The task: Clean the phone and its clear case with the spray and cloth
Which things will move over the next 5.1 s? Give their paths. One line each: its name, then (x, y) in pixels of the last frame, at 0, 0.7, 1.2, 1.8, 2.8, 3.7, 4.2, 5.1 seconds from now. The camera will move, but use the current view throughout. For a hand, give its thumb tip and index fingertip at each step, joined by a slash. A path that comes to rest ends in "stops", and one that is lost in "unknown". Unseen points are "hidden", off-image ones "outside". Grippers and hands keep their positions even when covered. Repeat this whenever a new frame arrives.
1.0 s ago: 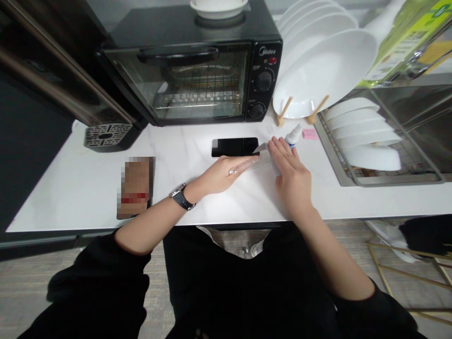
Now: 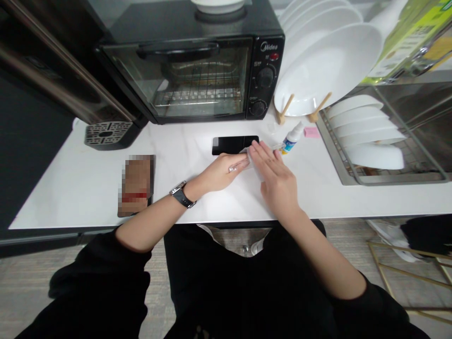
clear phone case: (242, 164) (263, 159) (250, 160) (263, 159) (263, 158) (262, 157) (251, 164) (251, 168)
gray printed cleaning cloth: (247, 153) (233, 163) (259, 147) (231, 163) (235, 152) (234, 152) (288, 157) (229, 170)
left hand: (248, 165)/(253, 168) (244, 167)/(252, 175) (251, 165)/(259, 162) (242, 168)/(253, 173) (243, 167)/(256, 168) (245, 166)/(253, 167) (255, 173)/(271, 159) (247, 164)/(256, 145)
right hand: (271, 173)/(248, 145) (252, 181)/(232, 155) (282, 171)/(262, 139) (250, 181)/(224, 159) (245, 180)/(225, 154) (241, 180)/(216, 158) (306, 158)/(301, 143) (256, 172)/(231, 158)

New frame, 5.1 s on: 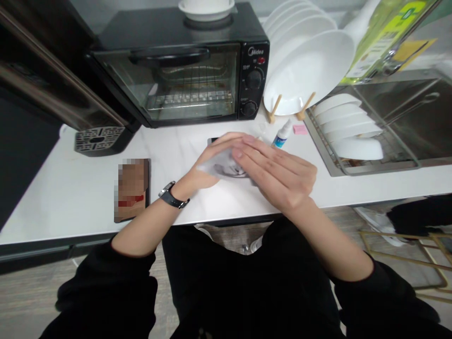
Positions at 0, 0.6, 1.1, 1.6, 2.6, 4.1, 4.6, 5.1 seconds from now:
clear phone case: (246, 164) (246, 167) (236, 175) (233, 171) (255, 152) hidden hidden hidden
gray printed cleaning cloth: (226, 166) (285, 151) (235, 169) (251, 159) (231, 179) (243, 171) (234, 177) (243, 170)
left hand: (243, 160)/(249, 142) (251, 183)/(262, 144) (248, 184)/(261, 148) (245, 183)/(259, 157) (246, 188)/(257, 151) (242, 190)/(261, 154) (238, 189)/(253, 155) (240, 189)/(258, 157)
right hand: (251, 166)/(228, 154) (285, 159)/(283, 148) (257, 181)/(247, 164) (269, 167)/(260, 147) (256, 184)/(243, 161) (263, 171)/(251, 152) (254, 178)/(244, 156) (265, 172)/(251, 152)

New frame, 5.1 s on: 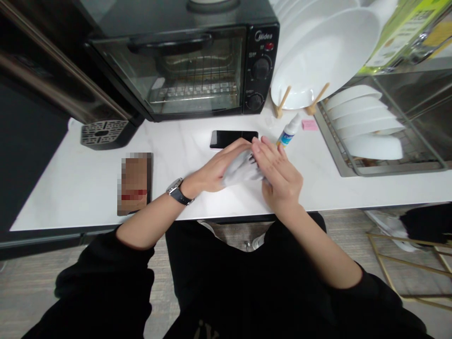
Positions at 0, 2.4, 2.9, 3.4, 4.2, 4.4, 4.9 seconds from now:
clear phone case: hidden hidden hidden (260, 153) (229, 172) (231, 172) (236, 171)
gray printed cleaning cloth: (244, 169) (231, 177) (249, 165) (229, 180) (251, 166) (246, 167) (251, 163)
left hand: (241, 188)/(261, 154) (250, 172)/(258, 155) (248, 188)/(262, 155) (253, 173)/(262, 154) (249, 184)/(266, 153) (249, 186)/(266, 153) (248, 180)/(265, 155)
right hand: (268, 171)/(253, 149) (255, 176)/(242, 154) (275, 164)/(260, 139) (249, 179)/(233, 164) (274, 169)/(259, 146) (251, 176)/(250, 145) (257, 167)/(252, 151)

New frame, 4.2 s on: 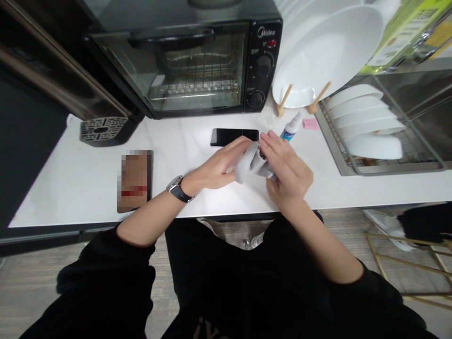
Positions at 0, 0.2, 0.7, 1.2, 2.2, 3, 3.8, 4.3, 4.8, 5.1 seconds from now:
pink smartphone: (234, 135) (234, 135) (234, 135) (234, 135) (234, 135) (240, 136) (242, 146) (230, 127) (232, 128) (234, 128)
clear phone case: (232, 169) (234, 168) (239, 168) (248, 174) (260, 180) (248, 180) stops
gray printed cleaning cloth: (252, 164) (248, 165) (253, 161) (231, 176) (295, 166) (287, 168) (240, 110) (235, 143) (235, 116) (225, 143)
left hand: (251, 182)/(267, 152) (251, 184)/(268, 152) (249, 178)/(267, 153) (254, 180)/(264, 158) (264, 183)/(271, 169) (243, 151)/(243, 122) (233, 126)/(251, 117) (217, 115)/(239, 107) unknown
right hand: (275, 167)/(261, 143) (252, 174)/(252, 142) (258, 165)/(254, 148) (246, 177)/(230, 162) (306, 163)/(295, 169) (295, 164)/(292, 177) (242, 131)/(237, 113) (227, 183)/(235, 142) (220, 172)/(236, 118) (213, 205)/(224, 150)

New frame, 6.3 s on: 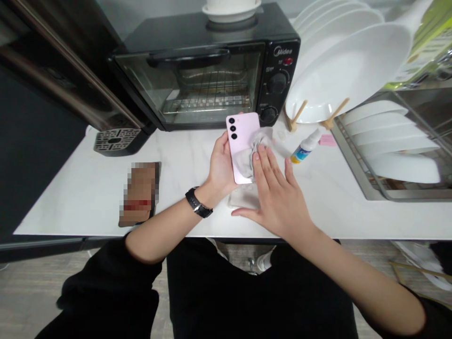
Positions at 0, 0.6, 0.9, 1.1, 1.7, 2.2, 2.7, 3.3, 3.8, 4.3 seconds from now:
pink smartphone: (245, 146) (246, 163) (244, 143) (244, 146) (252, 145) (245, 147) (244, 159) (245, 148) (245, 157) (244, 147)
gray printed cleaning cloth: (254, 155) (241, 134) (239, 164) (254, 158) (236, 141) (253, 166) (251, 127) (257, 158) (253, 122) (251, 164)
left hand: (231, 131)/(247, 115) (235, 136)/(253, 123) (229, 131)/(249, 119) (231, 129)/(248, 114) (232, 137)/(251, 123) (232, 132)/(250, 119) (238, 140)/(253, 128) (232, 131)/(250, 119) (239, 137)/(254, 126) (231, 130)/(251, 118)
right hand: (230, 208)/(253, 154) (219, 195)/(234, 138) (222, 227)/(236, 168) (233, 211)/(254, 158) (218, 202)/(234, 148) (232, 217)/(251, 166) (227, 184)/(242, 135) (231, 213)/(252, 164) (227, 178)/(246, 132) (226, 221)/(244, 168)

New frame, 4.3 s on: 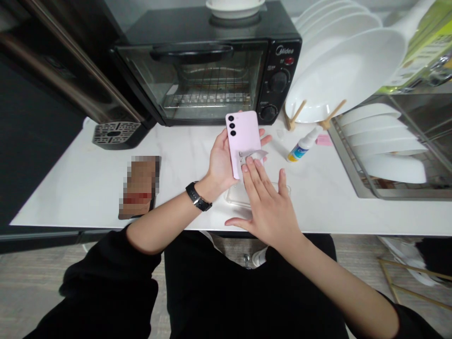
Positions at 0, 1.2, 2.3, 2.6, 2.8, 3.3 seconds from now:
pink smartphone: (244, 143) (246, 146) (248, 146) (249, 148) (252, 155) (254, 144)
gray printed cleaning cloth: (251, 159) (251, 161) (238, 160) (263, 152) (272, 138) (239, 143)
left hand: (232, 125)/(252, 115) (234, 127)/(254, 120) (235, 130)/(252, 121) (239, 128)/(257, 119) (245, 134)/(261, 124) (241, 133)/(262, 125)
right hand: (225, 214)/(244, 163) (230, 216)/(246, 165) (217, 219)/(232, 166) (236, 208)/(256, 158) (242, 186)/(262, 138) (220, 203)/(232, 148)

